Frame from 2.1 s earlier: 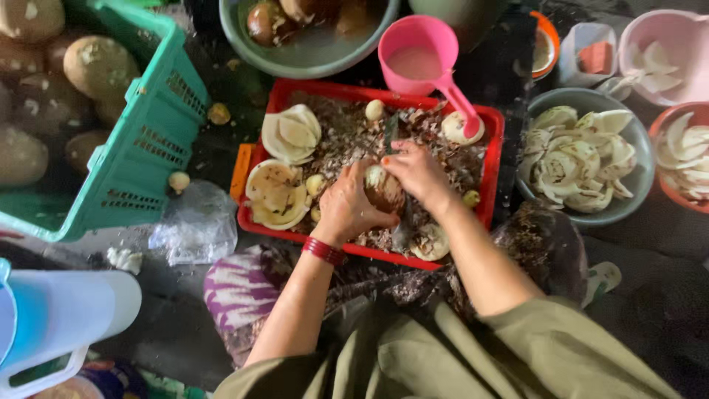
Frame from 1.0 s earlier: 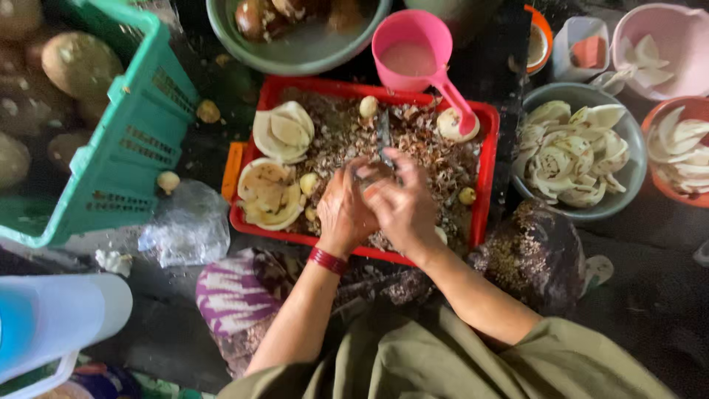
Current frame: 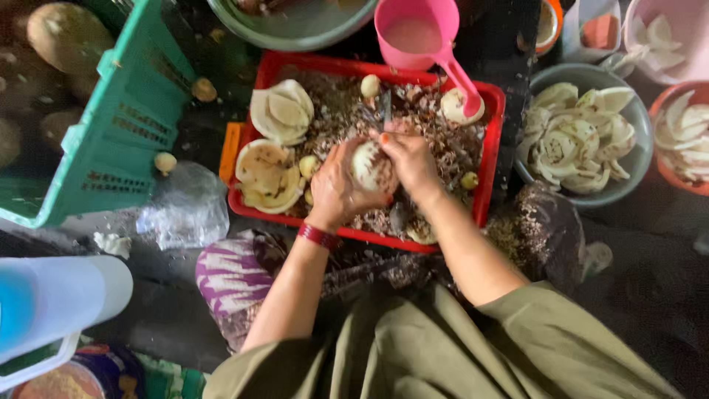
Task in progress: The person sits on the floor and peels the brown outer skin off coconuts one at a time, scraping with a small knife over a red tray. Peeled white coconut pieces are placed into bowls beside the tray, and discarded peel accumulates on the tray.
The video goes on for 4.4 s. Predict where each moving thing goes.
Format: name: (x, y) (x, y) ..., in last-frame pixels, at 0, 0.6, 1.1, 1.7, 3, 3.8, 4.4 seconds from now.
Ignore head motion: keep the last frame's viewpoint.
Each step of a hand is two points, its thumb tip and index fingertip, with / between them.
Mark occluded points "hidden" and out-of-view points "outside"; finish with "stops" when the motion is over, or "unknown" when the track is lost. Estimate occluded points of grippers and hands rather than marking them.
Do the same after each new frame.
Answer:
partly peeled coconut: (372, 167) (369, 165) (377, 172) (378, 182) (368, 163) (366, 167) (373, 173)
small dark peeling knife: (382, 129) (336, 166) (385, 121) (396, 127) (342, 166) (346, 176) (386, 142)
left hand: (389, 198)/(366, 141) (381, 183)/(363, 137) (389, 200)/(363, 142) (392, 207)/(354, 144) (388, 187)/(362, 140) (392, 194)/(358, 139) (386, 191)/(362, 142)
right hand: (382, 147)/(381, 141) (368, 172)/(366, 154) (382, 141)/(381, 136) (401, 146)/(391, 141) (382, 162)/(383, 154) (378, 169)/(376, 156) (382, 157)/(380, 150)

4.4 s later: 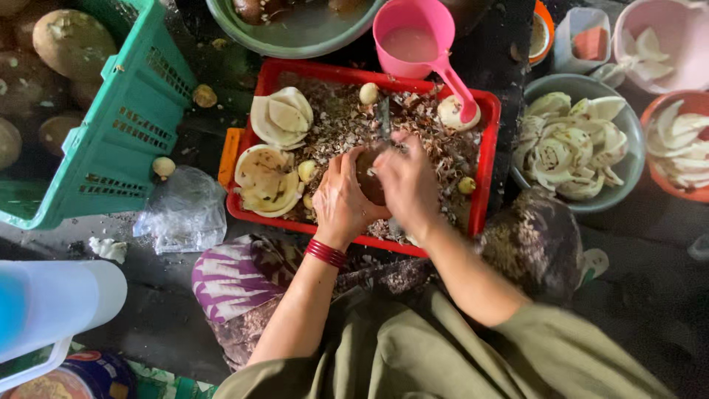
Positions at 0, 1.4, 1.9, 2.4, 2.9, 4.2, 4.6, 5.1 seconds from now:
small dark peeling knife: (384, 147) hidden (382, 132) (381, 127) hidden (337, 181) (385, 126) hidden
left hand: (384, 196)/(360, 146) (386, 196)/(359, 144) (387, 205)/(365, 149) (383, 206)/(357, 149) (382, 191)/(360, 143) (385, 197)/(373, 146) (389, 213)/(361, 144) (385, 197)/(369, 149)
right hand: (380, 162)/(379, 155) (377, 161)/(375, 157) (386, 151)/(377, 154) (385, 151)/(373, 152) (378, 161)/(385, 151) (364, 182)/(365, 166) (387, 148)/(383, 153) (373, 162)/(374, 156)

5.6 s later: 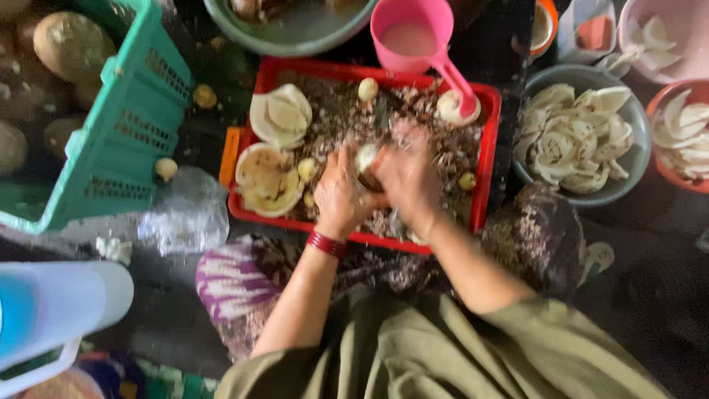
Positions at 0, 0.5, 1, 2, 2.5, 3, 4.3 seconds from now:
left hand: (389, 191)/(356, 146) (389, 195)/(361, 147) (388, 196)/(362, 144) (388, 191)/(367, 144) (390, 189)/(369, 142) (373, 210)/(376, 156) (382, 208)/(376, 147)
right hand: (382, 157)/(397, 138) (384, 145)/(394, 128) (378, 151)/(378, 147) (390, 147)/(382, 149) (387, 147)/(380, 148) (401, 139)/(388, 139) (385, 153)/(373, 153)

